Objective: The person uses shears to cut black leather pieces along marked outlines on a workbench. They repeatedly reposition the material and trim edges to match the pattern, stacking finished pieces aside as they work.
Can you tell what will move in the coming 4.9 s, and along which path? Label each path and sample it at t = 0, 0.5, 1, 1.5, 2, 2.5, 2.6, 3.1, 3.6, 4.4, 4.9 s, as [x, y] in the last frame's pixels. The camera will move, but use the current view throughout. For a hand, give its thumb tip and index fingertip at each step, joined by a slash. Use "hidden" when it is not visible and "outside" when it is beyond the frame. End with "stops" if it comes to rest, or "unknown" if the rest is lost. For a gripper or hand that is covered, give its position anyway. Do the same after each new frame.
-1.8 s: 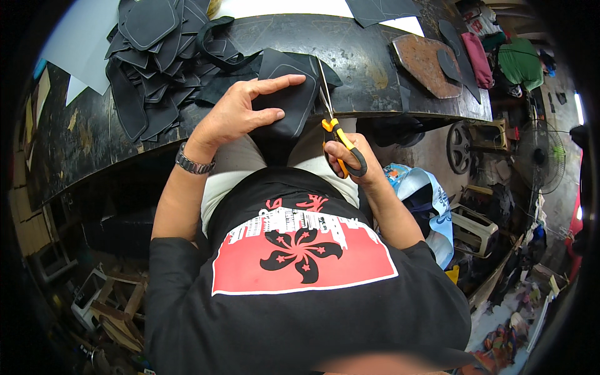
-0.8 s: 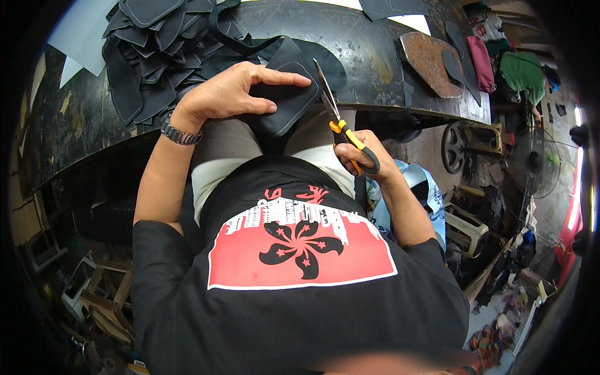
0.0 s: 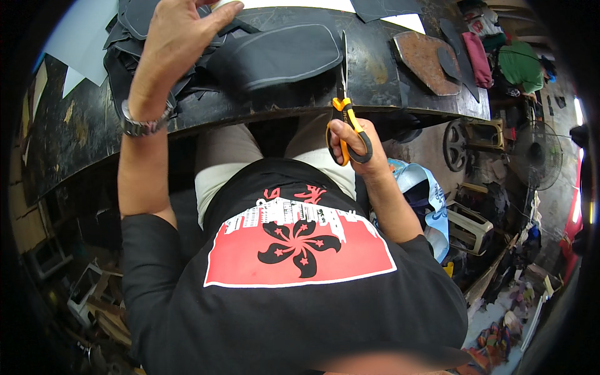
yellow and black shears: [343, 105] [341, 113] [331, 115] [329, 112] [327, 116] [329, 103] [329, 100] [330, 102] [334, 106] [337, 56] [320, 115]
black leather piece with rounded outline: [277, 56] [281, 65] [269, 53] [272, 69] [267, 66] [270, 68] [270, 69] [271, 70] [266, 63] [290, 4] [275, 47]
left hand: [235, 20]/outside [308, 123]/[308, 90] [291, 76]/[296, 63] [292, 100]/[299, 76] [286, 93]/[291, 80] [287, 99]/[292, 81] [290, 101]/[295, 80] [289, 106]/[298, 84] [285, 84]/[294, 79] outside [287, 61]/[252, 17]
right hand: [330, 124]/[333, 142] [328, 127]/[325, 141] [317, 137]/[317, 146] [318, 131]/[317, 142] [309, 136]/[314, 147] [316, 123]/[318, 137] [320, 117]/[319, 133] [320, 117]/[318, 133] [322, 125]/[327, 138] [318, 82]/[326, 96] [307, 137]/[315, 149]

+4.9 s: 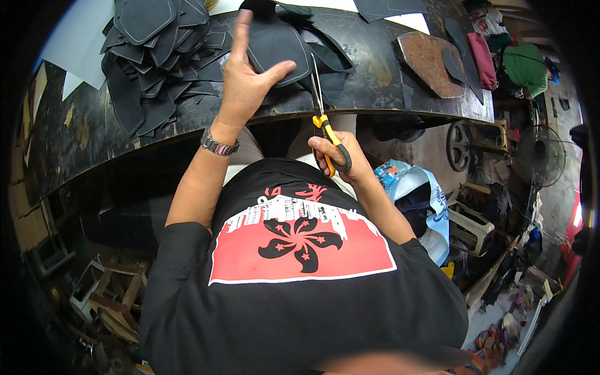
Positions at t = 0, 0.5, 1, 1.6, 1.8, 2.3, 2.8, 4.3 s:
yellow and black shears: [322, 118] [320, 106] [327, 114] [330, 116] [331, 120] [328, 118] [329, 120] [323, 129]
black leather piece with rounded outline: [275, 49] [274, 50] [275, 52] [284, 60] [285, 60] [285, 66] [284, 69] [279, 84]
left hand: [287, 64]/[251, 18] [297, 75]/[279, 29] [297, 78]/[275, 28] [303, 93]/[289, 41] [303, 91]/[290, 43] [298, 83]/[288, 39] [297, 86]/[287, 40] [291, 89]/[287, 52]
right hand: [308, 140]/[316, 153] [308, 127]/[312, 138] [314, 137]/[326, 149] [324, 135]/[328, 154] [322, 141]/[330, 157] [318, 139]/[329, 155] [317, 142]/[325, 155] [315, 151]/[323, 163]

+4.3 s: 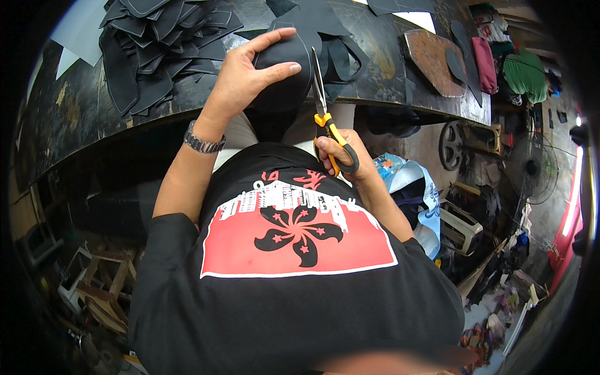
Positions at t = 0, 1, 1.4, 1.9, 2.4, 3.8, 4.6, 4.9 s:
yellow and black shears: [324, 116] [323, 109] [325, 111] [319, 102] [318, 105] [331, 90] [337, 96] [333, 88]
black leather piece with rounded outline: [283, 67] [288, 74] [289, 75] [289, 73] [287, 73] [244, 107] [234, 117] [231, 115]
left hand: [295, 73]/[294, 36] [301, 87]/[296, 38] [303, 87]/[299, 42] [305, 78]/[301, 34] [303, 78]/[300, 34] [272, 102]/[303, 59] [265, 104]/[298, 62] [263, 103]/[295, 60]
right hand: [315, 138]/[322, 151] [312, 131]/[319, 144] [311, 131]/[318, 148] [312, 118]/[313, 138] [304, 124]/[311, 143] [335, 117]/[333, 127] [339, 125]/[352, 131] [331, 117]/[350, 120]

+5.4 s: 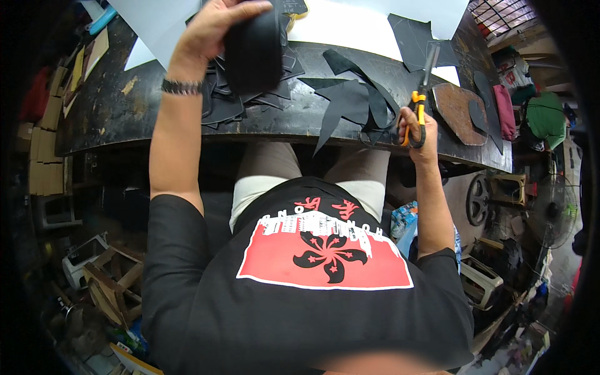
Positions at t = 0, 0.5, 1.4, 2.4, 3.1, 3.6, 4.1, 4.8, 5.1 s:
yellow and black shears: [420, 97] [435, 101] [432, 107] [424, 115] [427, 111] [427, 112] [428, 109] stops
black leather piece with rounded outline: [253, 49] [235, 20] [234, 38] stops
black leather piece with narrow outline: [373, 98] [373, 98] [373, 98] [346, 82] [342, 109] [346, 120] [344, 115] [349, 121] [340, 168]
pointed black leather offcut: [339, 103] [339, 103] [339, 103] [326, 91] [330, 101] [337, 105] stops
left hand: [265, 19]/[275, 1] [252, 22]/[237, 0] [322, 108]/[335, 88] [329, 98]/[313, 65] [311, 121]/[315, 103] [333, 129]/[336, 101] [344, 127]/[336, 107] [340, 140]/[353, 109] [349, 172]/[356, 138]
right hand: [400, 109]/[403, 120] [414, 101]/[414, 109] [415, 104]/[414, 108] [416, 101]/[414, 111] [415, 103]/[414, 112] [416, 104]/[414, 112] [415, 103]/[413, 112] [415, 106]/[413, 105] [415, 106]/[414, 107]

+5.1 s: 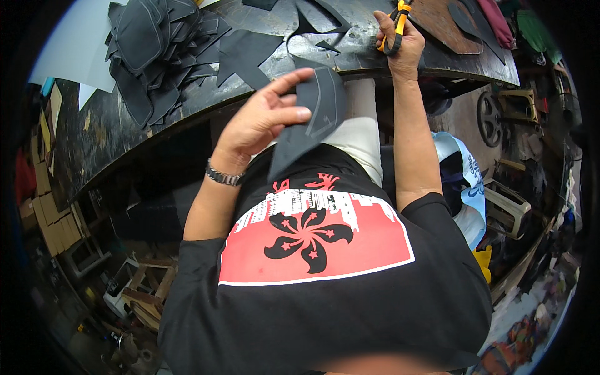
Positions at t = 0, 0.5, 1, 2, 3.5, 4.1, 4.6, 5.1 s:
yellow and black shears: [400, 17] [397, 24] [324, 111] [322, 94] [329, 89] [326, 104] stops
black leather piece with narrow outline: [311, 114] [274, 18] [233, 25] [242, 33] [273, 48] [265, 50] [281, 72] [286, 73]
left hand: [311, 116]/[315, 74] [278, 42]/outside [253, 35]/[231, 9] [278, 56]/[258, 21] [301, 87]/[290, 42] [283, 68]/[276, 40] [287, 96]/[274, 42] [289, 100]/[277, 44]
right hand: [378, 18]/[380, 21] [367, 37]/[367, 41] [319, 143]/[324, 134] [313, 121]/[320, 126] [317, 112]/[328, 126] [316, 130]/[332, 139] [326, 132]/[331, 141] [322, 134]/[326, 135]

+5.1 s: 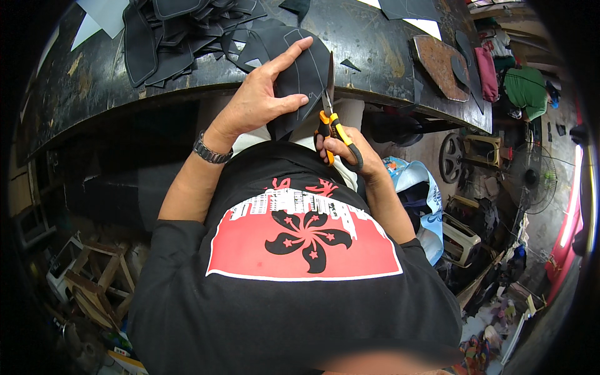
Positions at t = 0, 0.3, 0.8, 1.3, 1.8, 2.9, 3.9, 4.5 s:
yellow and black shears: [329, 115] [329, 118] [327, 122] [329, 116] [332, 109] [337, 115] [336, 134] [374, 84]
black leather piece with narrow outline: [300, 75] [294, 73] [296, 67] [296, 74] [304, 85] [293, 92] [270, 123] [334, 18]
left hand: [302, 101]/[308, 46] [298, 98]/[303, 42] [297, 81]/[296, 44] [304, 89]/[304, 48] [307, 100]/[311, 61] [300, 98]/[312, 73] [268, 129]/[295, 111] [226, 26]/[265, 5]
right hand: [320, 141]/[319, 144] [319, 139]/[323, 148] [314, 143]/[322, 154] [314, 137]/[325, 150] [320, 128]/[323, 142] [326, 136]/[333, 150] [335, 161]/[348, 162] [345, 112]/[352, 118]

